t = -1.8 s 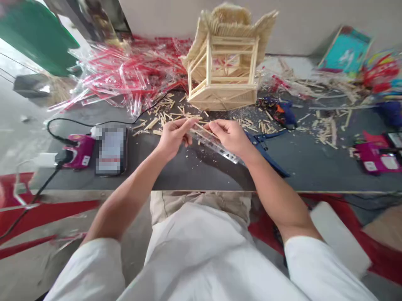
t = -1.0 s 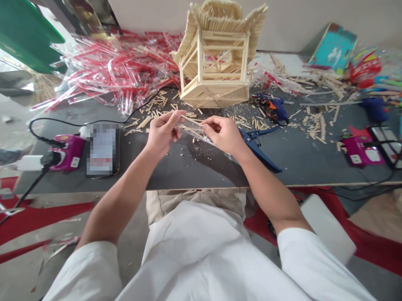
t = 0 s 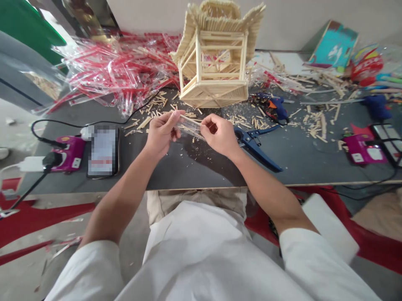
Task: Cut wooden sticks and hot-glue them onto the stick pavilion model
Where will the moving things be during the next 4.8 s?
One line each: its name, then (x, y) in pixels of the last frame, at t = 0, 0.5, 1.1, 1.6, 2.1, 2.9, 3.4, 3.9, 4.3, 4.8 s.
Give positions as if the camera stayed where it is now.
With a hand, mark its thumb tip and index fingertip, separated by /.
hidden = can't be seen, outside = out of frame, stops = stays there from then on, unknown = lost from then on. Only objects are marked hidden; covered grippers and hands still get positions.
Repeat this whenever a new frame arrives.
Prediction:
thin wooden stick: (192, 120) (191, 121) (191, 120) (191, 120) (191, 120) (195, 129) (196, 130) (195, 130) (196, 130) (203, 130)
left hand: (181, 110)/(184, 114) (182, 110)/(185, 115) (182, 110)/(185, 115) (181, 110)/(184, 115) (178, 111)/(175, 111) (188, 132)/(192, 132) stops
right hand: (201, 128)/(203, 130) (202, 128)/(204, 131) (200, 127)/(204, 130) (201, 127)/(203, 130) (204, 127)/(205, 130) (200, 135)/(203, 137) (201, 134)/(202, 137) (200, 134)/(201, 136) (200, 133)/(199, 135) (251, 156)/(257, 129)

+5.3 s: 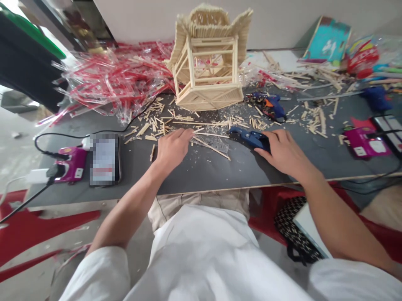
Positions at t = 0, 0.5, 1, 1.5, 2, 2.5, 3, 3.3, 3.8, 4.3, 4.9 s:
blue-handled cutters: (252, 140) (223, 147) (211, 142) (208, 141) (207, 142) (206, 142) (208, 142) (207, 142) (207, 143) (207, 142) (215, 144)
thin wooden stick: (202, 134) (201, 133) (199, 132) (197, 132) stops
right hand: (256, 149)/(263, 132) (228, 156)/(229, 163) (217, 151)/(214, 157) (213, 151)/(210, 158) (211, 152)/(209, 157) (210, 152)/(208, 157) (215, 151)/(210, 159) (212, 152)/(209, 161) (211, 151)/(213, 165) (211, 151)/(216, 167) (223, 154)/(228, 164)

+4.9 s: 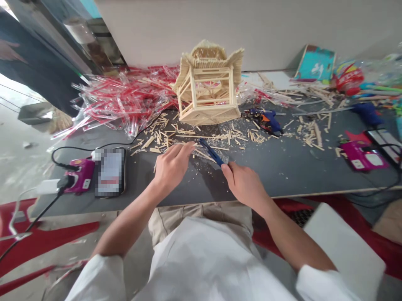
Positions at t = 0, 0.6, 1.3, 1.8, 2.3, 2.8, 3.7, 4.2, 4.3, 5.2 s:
blue-handled cutters: (215, 156) (213, 168) stops
thin wooden stick: (195, 145) (199, 93) (216, 91) (209, 92) (212, 93) (214, 89) (212, 96) (211, 112) (204, 121) (198, 137)
left hand: (189, 150)/(194, 146) (194, 98)/(199, 102) (211, 92)/(214, 85) (191, 85)/(192, 88) (199, 91)/(198, 96) (196, 88)/(194, 95) (202, 94)/(200, 98) (191, 121)/(200, 119) (184, 130)/(194, 126) (181, 134)/(182, 137)
right hand: (222, 166)/(228, 176) (213, 176)/(229, 158) (218, 91)/(219, 94) (223, 92)/(222, 95) (223, 92)/(222, 94) (239, 87)/(231, 89) (221, 90)/(222, 95) (222, 115)/(220, 116) (219, 136)/(217, 137) (216, 142)/(217, 142)

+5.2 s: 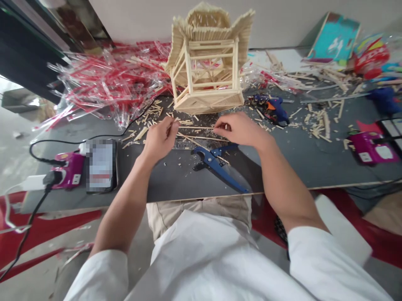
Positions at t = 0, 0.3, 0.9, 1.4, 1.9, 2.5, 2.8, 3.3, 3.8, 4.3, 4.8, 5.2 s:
blue-handled cutters: (214, 162) (212, 163) (247, 160) (253, 152) (264, 151) stops
steel ruler: (187, 145) (182, 144) (195, 131) (193, 128) stops
long wooden stick: (205, 149) (205, 149) (205, 149) (207, 152) (192, 143) (194, 149) stops
left hand: (177, 124)/(178, 128) (185, 148)/(183, 137) (175, 139)/(174, 130) (188, 147)/(189, 149) (183, 142)/(187, 143) (151, 118)/(152, 112) (141, 118)/(141, 109) (156, 122)/(160, 123) (157, 117)/(157, 116) unknown
right hand: (215, 133)/(217, 133) (207, 171)/(205, 148) (240, 161)/(238, 146) (239, 149)/(234, 143) (195, 145)/(196, 145) (198, 148)/(199, 151) (198, 145)/(198, 147) (196, 146)/(196, 149) stops

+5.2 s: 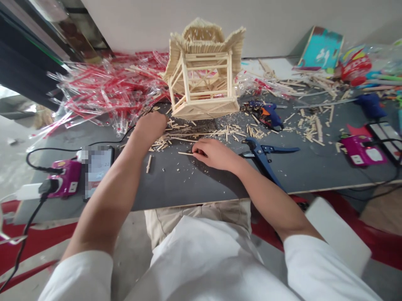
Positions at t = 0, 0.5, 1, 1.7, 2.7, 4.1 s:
short wooden stick piece: hidden (170, 128) (190, 141) (189, 139) (193, 136) (191, 143)
left hand: (160, 126)/(163, 127) (159, 134)/(165, 133) (184, 143)/(191, 142) (189, 139)/(192, 137) (191, 139)/(190, 138) (192, 143)/(194, 140)
right hand: (195, 154)/(195, 156) (194, 157)/(194, 155) (195, 141)/(196, 141) (197, 138)/(198, 138) (197, 136)/(198, 135) (192, 143)/(195, 143)

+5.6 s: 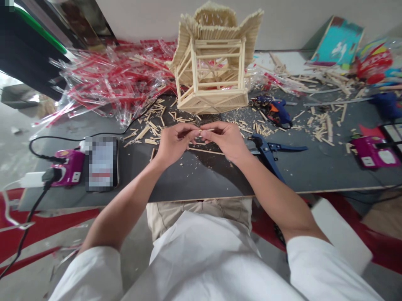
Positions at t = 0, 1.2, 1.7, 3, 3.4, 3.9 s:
blue-handled cutters: (267, 153) (267, 153) (267, 153) (250, 162) (217, 154) (210, 148)
short wooden stick piece: (199, 133) (199, 133) (200, 133) (202, 125) (201, 124) (199, 129)
right hand: (199, 134)/(200, 130) (201, 132)/(202, 131) (199, 134)/(201, 132) (258, 169)/(250, 177) (222, 163)/(218, 174) (211, 156)/(212, 170)

